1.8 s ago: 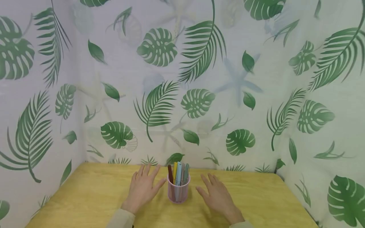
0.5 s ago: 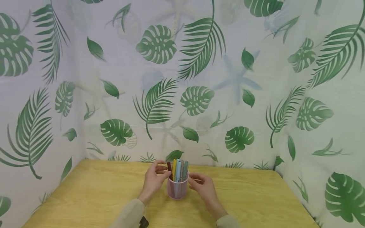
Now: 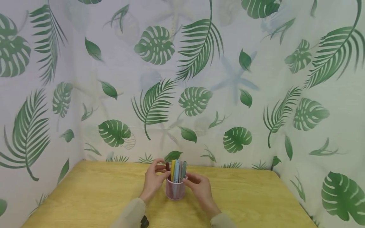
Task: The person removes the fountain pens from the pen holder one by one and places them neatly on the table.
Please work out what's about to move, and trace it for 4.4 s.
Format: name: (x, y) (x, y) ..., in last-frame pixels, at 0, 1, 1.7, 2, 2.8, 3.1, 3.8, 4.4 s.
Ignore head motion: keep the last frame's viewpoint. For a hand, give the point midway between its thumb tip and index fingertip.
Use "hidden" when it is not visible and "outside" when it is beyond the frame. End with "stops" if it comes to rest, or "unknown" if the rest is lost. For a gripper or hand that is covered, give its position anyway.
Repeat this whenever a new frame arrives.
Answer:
dark red fountain pen: (170, 177) (170, 177) (169, 175) (169, 175) (167, 168) (167, 166) (162, 164) (159, 169)
left hand: (174, 162) (176, 161) (176, 158) (176, 156) (171, 149) (170, 147) (168, 144) (167, 149)

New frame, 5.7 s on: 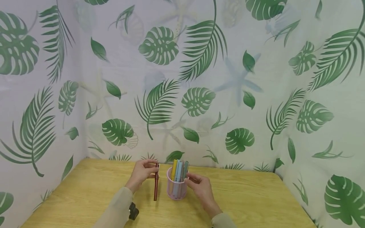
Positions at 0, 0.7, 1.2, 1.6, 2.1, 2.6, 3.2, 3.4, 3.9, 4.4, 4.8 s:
dark red fountain pen: (156, 182) (154, 187) (153, 190) (154, 193) stops
left hand: (166, 161) (165, 167) (164, 169) (164, 173) (163, 173) (163, 174) (163, 174) (163, 173) (162, 171) (163, 166) (168, 163)

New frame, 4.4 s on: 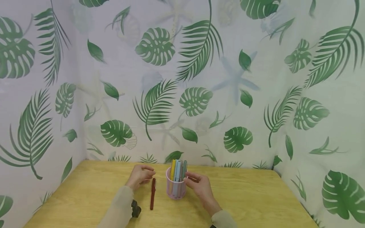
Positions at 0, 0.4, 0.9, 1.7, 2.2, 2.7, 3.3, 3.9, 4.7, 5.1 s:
left hand: (162, 166) (167, 162) (170, 161) (175, 158) (177, 157) stops

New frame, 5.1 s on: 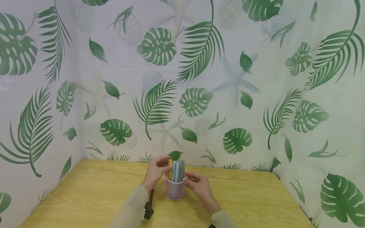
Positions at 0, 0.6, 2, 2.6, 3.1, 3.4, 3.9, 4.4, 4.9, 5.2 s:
yellow fountain pen: (171, 176) (171, 175) (166, 164) (165, 161) (162, 161) (161, 162) (159, 165) (156, 168) (153, 168) (152, 170)
left hand: (178, 158) (178, 156) (171, 145) (168, 142) (165, 143) (164, 144) (163, 147) (163, 148) (161, 149) (161, 151)

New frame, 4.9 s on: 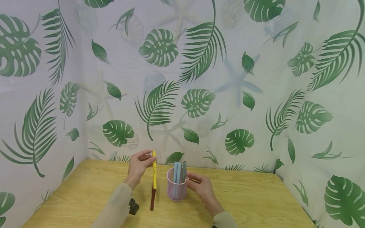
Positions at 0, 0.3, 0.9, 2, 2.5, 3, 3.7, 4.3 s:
yellow fountain pen: (155, 170) (154, 172) (151, 176) (148, 182) (147, 186) (147, 188) (145, 192) (146, 194)
left hand: (163, 151) (162, 153) (159, 156) (158, 163) (158, 167) (158, 170) (157, 174) (157, 175)

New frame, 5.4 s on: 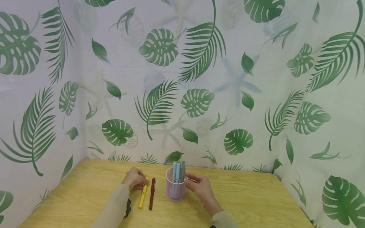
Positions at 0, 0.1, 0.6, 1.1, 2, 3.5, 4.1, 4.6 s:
left hand: (156, 175) (156, 175) (155, 171) (156, 167) (163, 164) (179, 159) (185, 160) (186, 160)

